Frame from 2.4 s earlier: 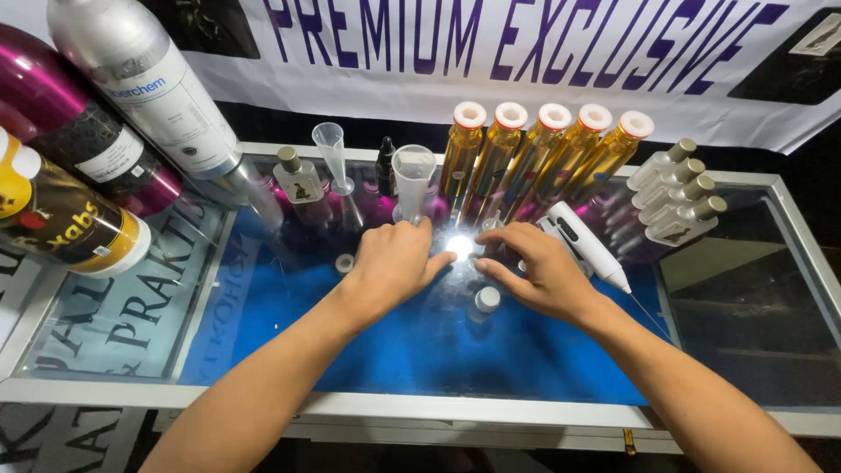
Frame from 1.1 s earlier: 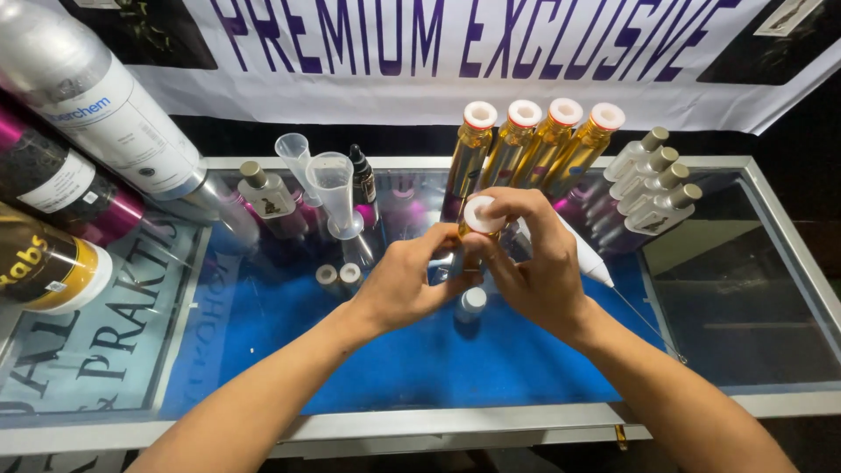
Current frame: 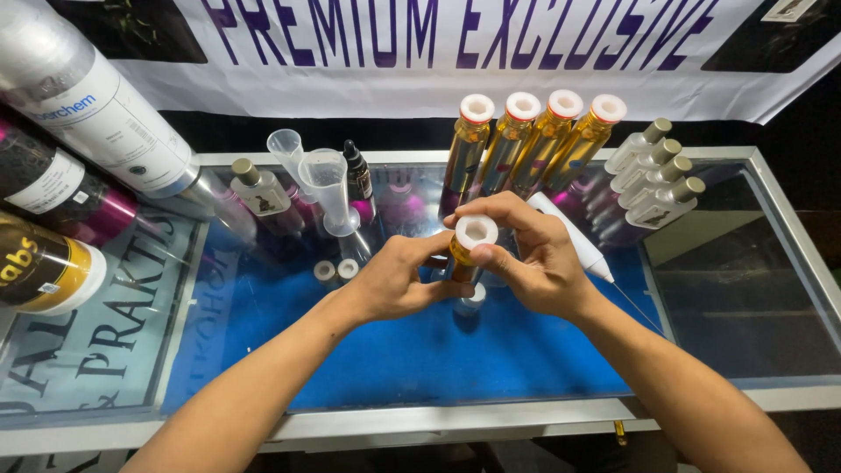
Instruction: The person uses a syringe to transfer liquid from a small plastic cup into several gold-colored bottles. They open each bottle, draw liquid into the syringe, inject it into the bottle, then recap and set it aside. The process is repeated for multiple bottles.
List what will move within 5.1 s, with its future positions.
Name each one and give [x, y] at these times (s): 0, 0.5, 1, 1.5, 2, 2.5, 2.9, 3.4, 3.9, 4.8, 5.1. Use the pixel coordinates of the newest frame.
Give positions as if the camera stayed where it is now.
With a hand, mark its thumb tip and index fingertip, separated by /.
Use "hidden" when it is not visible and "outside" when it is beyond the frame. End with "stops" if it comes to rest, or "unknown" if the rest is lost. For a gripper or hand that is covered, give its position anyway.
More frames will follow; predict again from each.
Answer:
gold bottle: [464, 260] [460, 260] [465, 271] [467, 278] [464, 274] [463, 277] [443, 259] [438, 255] [428, 248] [434, 253] [440, 259]
white cap with red ring: [476, 231] [475, 231] [484, 213] [488, 217] [488, 213] [491, 217] [495, 202] hidden hidden hidden hidden
clear syringe with long needle: hidden hidden hidden hidden hidden hidden hidden hidden hidden [504, 222] [550, 189]
left hand: [477, 291]/[476, 261] [470, 287]/[473, 244] [461, 248]/[496, 240] [460, 256]/[499, 262] [456, 250]/[494, 260] [456, 250]/[493, 268] [432, 235]/[472, 249] [424, 232]/[466, 243] [412, 220]/[457, 236] [422, 226]/[465, 239] [428, 235]/[471, 249]
right hand: [470, 248]/[457, 210] [462, 258]/[474, 210] [485, 224]/[480, 197] [484, 223]/[480, 202] [504, 215]/[470, 185] [485, 222]/[475, 179] [485, 208]/[488, 179] [462, 235]/[469, 222] [456, 261]/[457, 243] [499, 230]/[506, 220] [588, 147]/[553, 140]

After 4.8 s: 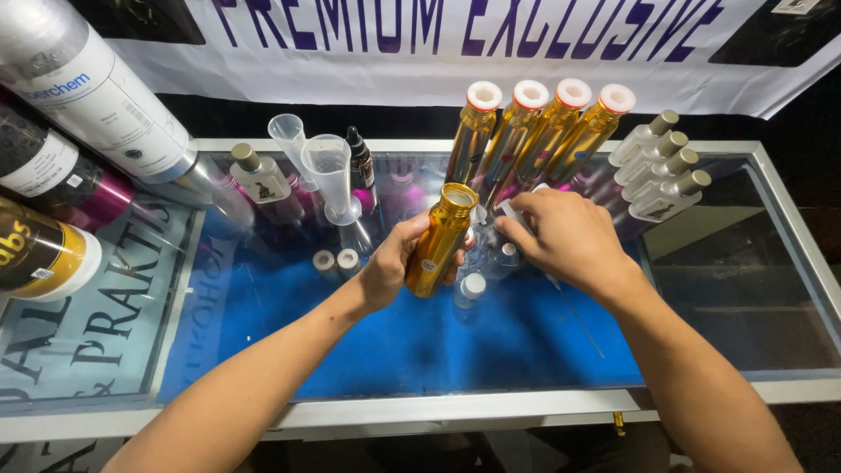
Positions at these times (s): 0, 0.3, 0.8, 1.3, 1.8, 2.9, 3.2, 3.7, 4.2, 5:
gold bottle: [440, 243] [446, 249] [457, 269] [473, 277] [477, 278] [474, 280] [475, 281] [470, 276] [474, 269] [495, 268]
clear syringe with long needle: [510, 213] [559, 180] [608, 152] [567, 175] [554, 169] [568, 174] [558, 185] [568, 166] [624, 145] [621, 151]
left hand: [428, 215]/[471, 229] [434, 224]/[477, 240] [454, 243]/[487, 271] [477, 245]/[494, 290] [478, 244]/[496, 286] [482, 247]/[492, 292] [483, 250]/[493, 295] [476, 243]/[488, 291] [472, 246]/[500, 265] [493, 284]/[516, 243]
right hand: [504, 221]/[511, 211] [599, 137]/[563, 130] [662, 136]/[634, 117] [623, 137]/[587, 130] [578, 137]/[548, 147] [610, 128]/[574, 138] [599, 128]/[574, 135] [565, 162]/[586, 115] [673, 124]/[644, 116] [671, 124]/[636, 121]

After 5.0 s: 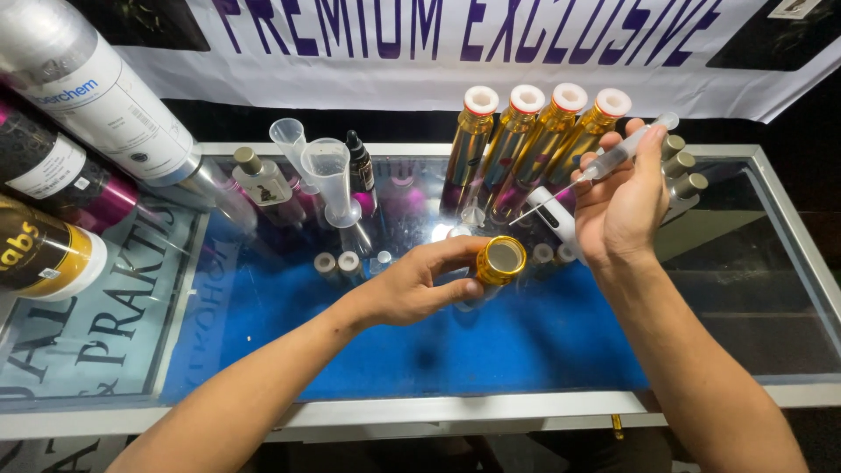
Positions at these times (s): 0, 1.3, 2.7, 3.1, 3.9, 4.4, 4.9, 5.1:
clear syringe with long needle: [616, 155] [623, 153] [621, 153] [617, 153] [614, 146] [605, 150] [592, 169] [588, 177]
large clear conical measuring cup: [332, 183] [329, 177] [412, 161] stops
small clear conical measuring cup: [292, 148] [292, 148] [292, 148] [295, 156] [432, 236] [443, 234] stops
left hand: [487, 286]/[510, 246] [360, 253]/[350, 232] [363, 222]/[351, 218] [341, 213]/[327, 185] [433, 267]/[427, 265] [461, 238]/[455, 203] [438, 221]/[467, 208] [438, 222]/[468, 215]
right hand: [665, 128]/[631, 125] [670, 129]/[634, 125] [668, 129]/[633, 124] [665, 128]/[630, 124] [661, 128]/[633, 124] [636, 133]/[629, 123] [705, 145]/[621, 147] [694, 141]/[629, 166]

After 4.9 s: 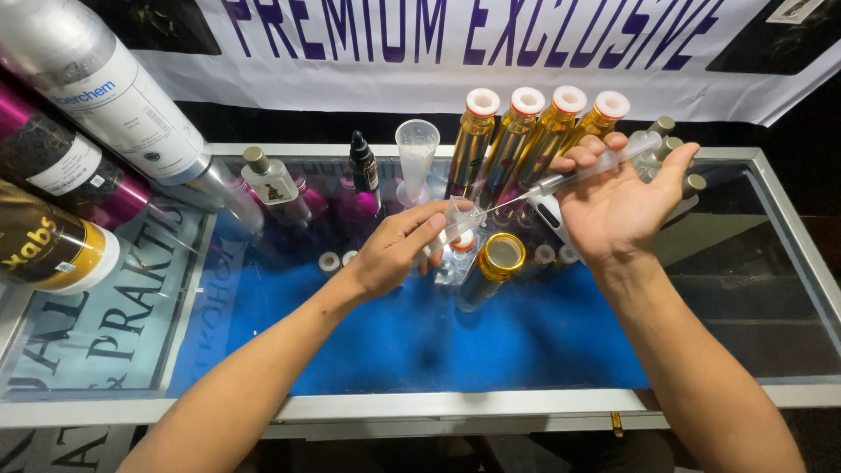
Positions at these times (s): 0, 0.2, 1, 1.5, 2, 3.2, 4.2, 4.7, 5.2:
left hand: [440, 219]/[468, 206] [439, 219]/[470, 213] [403, 196]/[469, 210] [385, 196]/[469, 209] [377, 193]/[465, 205] [371, 192]/[466, 205] stops
right hand: [700, 144]/[618, 147] [689, 141]/[625, 165] [673, 142]/[629, 159] [665, 142]/[629, 153] [665, 146]/[634, 150] [647, 147]/[633, 148] [640, 149]/[633, 146] [638, 147]/[633, 146] [636, 143]/[634, 143]

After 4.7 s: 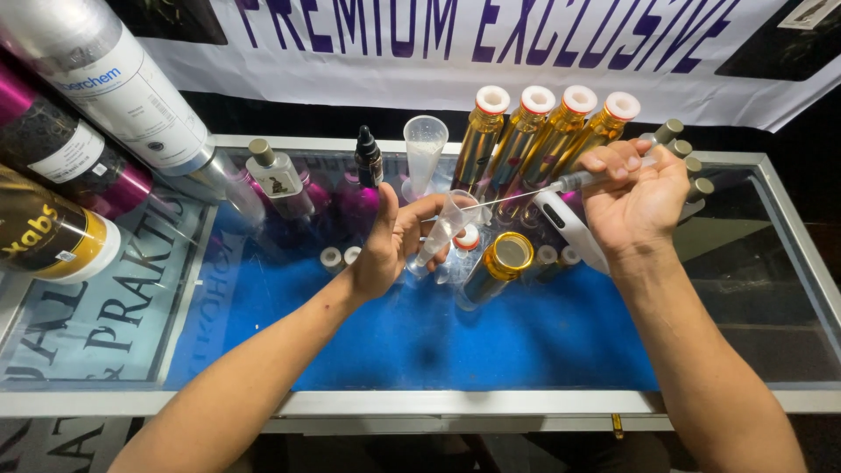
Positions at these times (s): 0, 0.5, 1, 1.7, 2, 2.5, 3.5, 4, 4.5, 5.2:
clear syringe with long needle: [601, 173] [599, 174] [600, 173] [602, 164] [597, 150] [602, 150] [617, 146] [588, 179] [608, 167] [606, 166]
small clear conical measuring cup: [443, 229] [443, 229] [444, 229] [455, 220] [440, 208] [441, 211] [463, 210] [493, 224] [474, 212] [428, 193]
left hand: [381, 189]/[474, 205] [380, 187]/[475, 207] [382, 189]/[475, 207] [461, 233]/[475, 201] [452, 228]/[456, 187] [445, 246]/[443, 203] [444, 236]/[432, 229] [467, 250]/[450, 240] [449, 238]/[448, 223] [432, 224]/[417, 215]
right hand: [649, 150]/[644, 148] [647, 146]/[645, 146] [644, 146]/[643, 145] [648, 148]/[644, 139] [629, 127]/[628, 122] [643, 120]/[627, 127] [655, 125]/[660, 111] [652, 147]/[626, 138] [667, 144]/[645, 133] [649, 132]/[649, 138]

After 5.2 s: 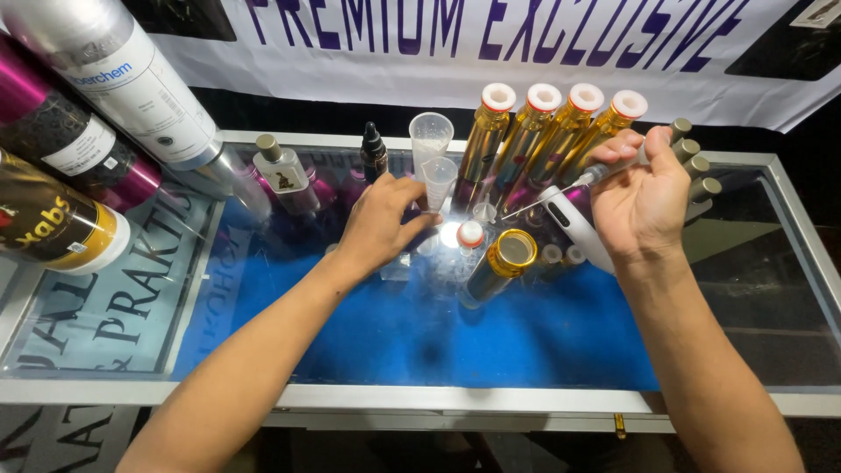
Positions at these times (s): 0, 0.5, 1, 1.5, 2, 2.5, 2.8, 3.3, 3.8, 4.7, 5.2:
gold bottle: [501, 267] [501, 267] [501, 267] [501, 263] [475, 271] [477, 273] [477, 272] [462, 243] [472, 252] [477, 253] [482, 247]
white cap with red ring: [470, 234] [470, 234] [470, 234] [470, 234] [470, 234] [470, 234] [470, 234] hidden hidden [497, 192] [497, 221]
clear syringe with long needle: [615, 162] [616, 161] [616, 162] [618, 163] [624, 163] [617, 173] [619, 171] [570, 183] [518, 212] hidden hidden
small clear conical measuring cup: [436, 188] [423, 191] [399, 179] stops
left hand: [440, 218]/[425, 210] [430, 219]/[408, 221] [415, 227]/[386, 238] [502, 285]/[512, 253] [477, 266]/[475, 280] [477, 267]/[475, 284] [476, 267]/[477, 282] [456, 252]/[476, 242] [477, 267]/[488, 238] [477, 272]/[491, 239] [483, 269]/[496, 231]
right hand: [659, 128]/[658, 134] [657, 128]/[650, 140] [660, 124]/[642, 134] [664, 127]/[648, 133] [678, 124]/[670, 129] [667, 127]/[666, 134] [668, 131]/[663, 137] [558, 173]/[547, 127] [516, 220]/[508, 187] [492, 202]/[488, 155] [489, 245]/[498, 224]

